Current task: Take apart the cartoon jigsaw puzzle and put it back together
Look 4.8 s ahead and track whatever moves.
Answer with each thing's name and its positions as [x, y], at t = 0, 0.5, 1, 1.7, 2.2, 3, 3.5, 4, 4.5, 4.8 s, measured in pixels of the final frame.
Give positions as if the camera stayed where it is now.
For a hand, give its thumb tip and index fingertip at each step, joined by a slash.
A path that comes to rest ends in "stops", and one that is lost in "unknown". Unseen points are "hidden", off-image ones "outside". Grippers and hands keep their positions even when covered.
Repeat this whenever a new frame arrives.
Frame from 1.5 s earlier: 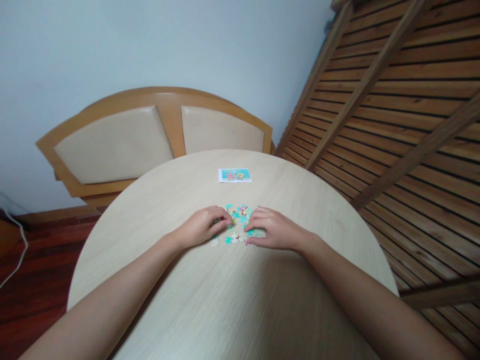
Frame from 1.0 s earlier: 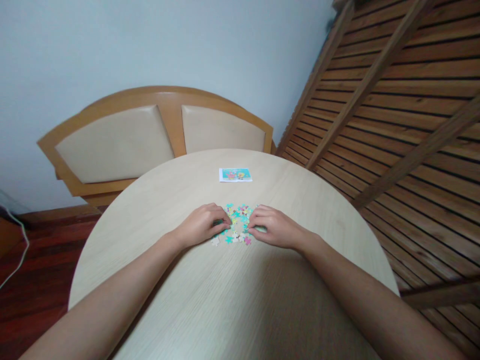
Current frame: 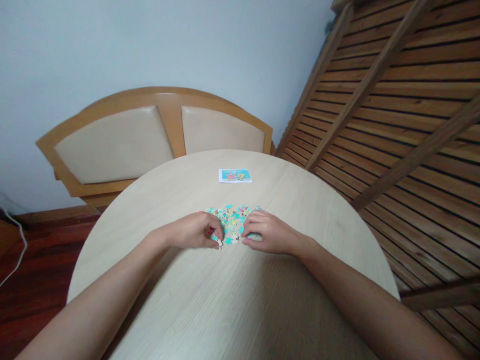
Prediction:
left hand: [221, 248]/[221, 245] [227, 226]/[225, 229] [228, 222]/[228, 227] [230, 228]/[232, 229] [213, 215]/[216, 210] [226, 223]/[224, 206] [230, 234]/[233, 212] [234, 239]/[236, 212] [232, 231]/[230, 207] [234, 234]/[231, 205]
right hand: [242, 241]/[243, 240] [245, 226]/[242, 225] [244, 224]/[241, 224] [239, 238]/[240, 240] [242, 225]/[242, 222] [240, 238]/[246, 206] [263, 212]/[260, 198] [248, 231]/[246, 207] [246, 229]/[251, 202] [245, 231]/[251, 202]

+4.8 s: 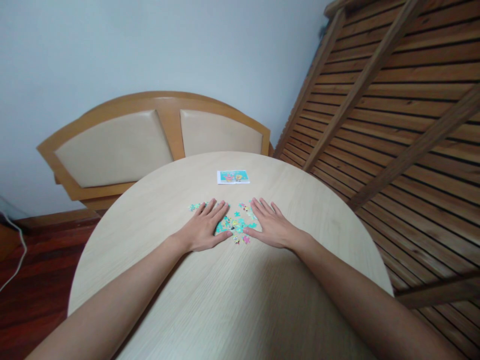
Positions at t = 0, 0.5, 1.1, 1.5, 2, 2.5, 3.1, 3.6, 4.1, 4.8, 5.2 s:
left hand: [232, 234]/[230, 206] [228, 224]/[226, 205] [238, 249]/[249, 231] [234, 234]/[237, 214] [235, 237]/[241, 221] [230, 228]/[232, 211] [228, 229]/[229, 209] [226, 230]/[233, 226] [230, 222]/[228, 223] [202, 200]/[201, 202] [205, 202]/[204, 206]
right hand: [243, 231]/[249, 202] [241, 239]/[243, 207] [255, 227]/[249, 218] [257, 223]/[253, 222] [259, 216]/[256, 219] [245, 239]/[237, 219] [244, 237]/[238, 212] [246, 244]/[238, 216] [246, 241]/[237, 220] [248, 229]/[244, 227] [251, 223]/[245, 209]

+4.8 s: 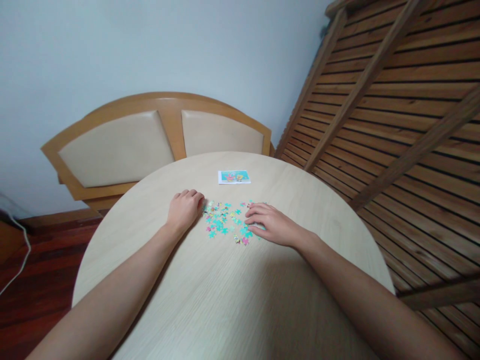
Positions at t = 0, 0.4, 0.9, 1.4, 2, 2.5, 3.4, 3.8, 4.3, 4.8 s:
pile of colorful jigsaw pieces: [228, 219] [229, 220] [234, 219] [233, 218] [235, 210] stops
yellow jigsaw piece with dark markings: [238, 240] [238, 240] [238, 240] [230, 237] [228, 231] [228, 231] [228, 231] [228, 231] hidden hidden
left hand: [203, 200]/[202, 202] [206, 202]/[205, 206] [230, 222]/[220, 202] [234, 220]/[229, 203] [231, 206]/[228, 195] [230, 208]/[228, 198] [229, 207]/[228, 198] [229, 208]/[229, 196] [232, 216]/[228, 197] [219, 206]/[219, 199]
right hand: [249, 229]/[244, 227] [251, 223]/[246, 209] [244, 235]/[244, 207] [231, 242]/[235, 206] [231, 224]/[233, 197] [244, 204]/[237, 192] [241, 218]/[241, 198] [242, 219]/[243, 198] [250, 212]/[251, 196] [246, 219]/[248, 198]

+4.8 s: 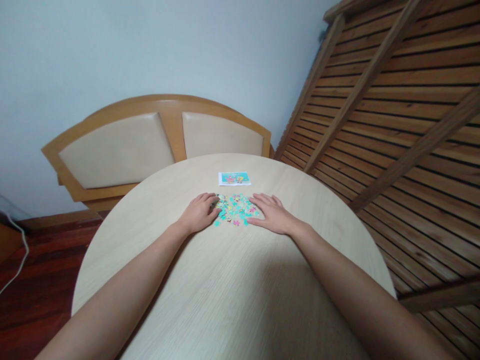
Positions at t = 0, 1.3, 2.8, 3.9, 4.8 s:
left hand: [220, 208]/[220, 200] [230, 214]/[231, 212] [234, 213]/[233, 215] [247, 240]/[247, 243] [224, 210]/[227, 204]
right hand: [247, 220]/[248, 199] [248, 210]/[246, 203] [248, 212]/[245, 206] [260, 203]/[256, 203] [262, 204]/[254, 203]

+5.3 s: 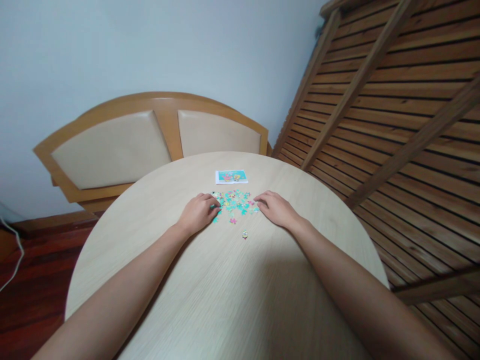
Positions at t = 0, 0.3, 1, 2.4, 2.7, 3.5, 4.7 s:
pink jigsaw piece: [233, 221] [233, 221] [232, 226] hidden [229, 240] stops
light green and blue jigsaw piece: [255, 211] [255, 211] [255, 211] hidden [263, 212] [243, 229] [245, 226]
left hand: [219, 208]/[219, 208] [224, 210]/[223, 210] [231, 226]/[233, 228] [241, 245]/[248, 241] [234, 230]/[236, 232] [230, 222]/[232, 223] [234, 229]/[236, 228]
right hand: [259, 203]/[254, 201] [259, 203]/[254, 201] [258, 203]/[255, 200] [257, 209]/[254, 202] [271, 207]/[262, 208] [243, 227]/[232, 232] [250, 227]/[245, 225]

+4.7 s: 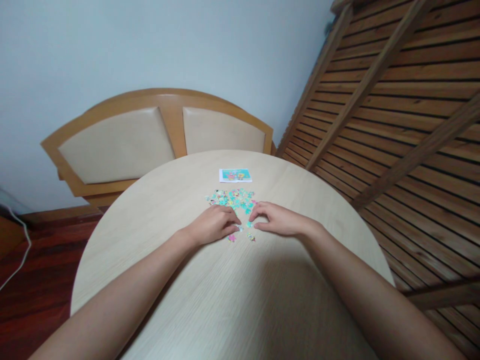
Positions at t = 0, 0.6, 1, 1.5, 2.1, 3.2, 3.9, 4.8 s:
light green and blue jigsaw piece: [249, 225] [250, 225] [247, 223] [243, 217] [242, 217] [247, 224] stops
left hand: [239, 228]/[241, 227] [240, 227]/[241, 228] [244, 224]/[244, 225] [242, 215]/[240, 222] [245, 211]/[241, 213] [240, 231]/[240, 226] stops
right hand: [255, 226]/[249, 224] [255, 227]/[251, 224] [250, 226]/[250, 223] [245, 216]/[246, 216] [244, 222]/[238, 212] [250, 227]/[247, 223] [248, 226]/[246, 222] [246, 224]/[244, 223]

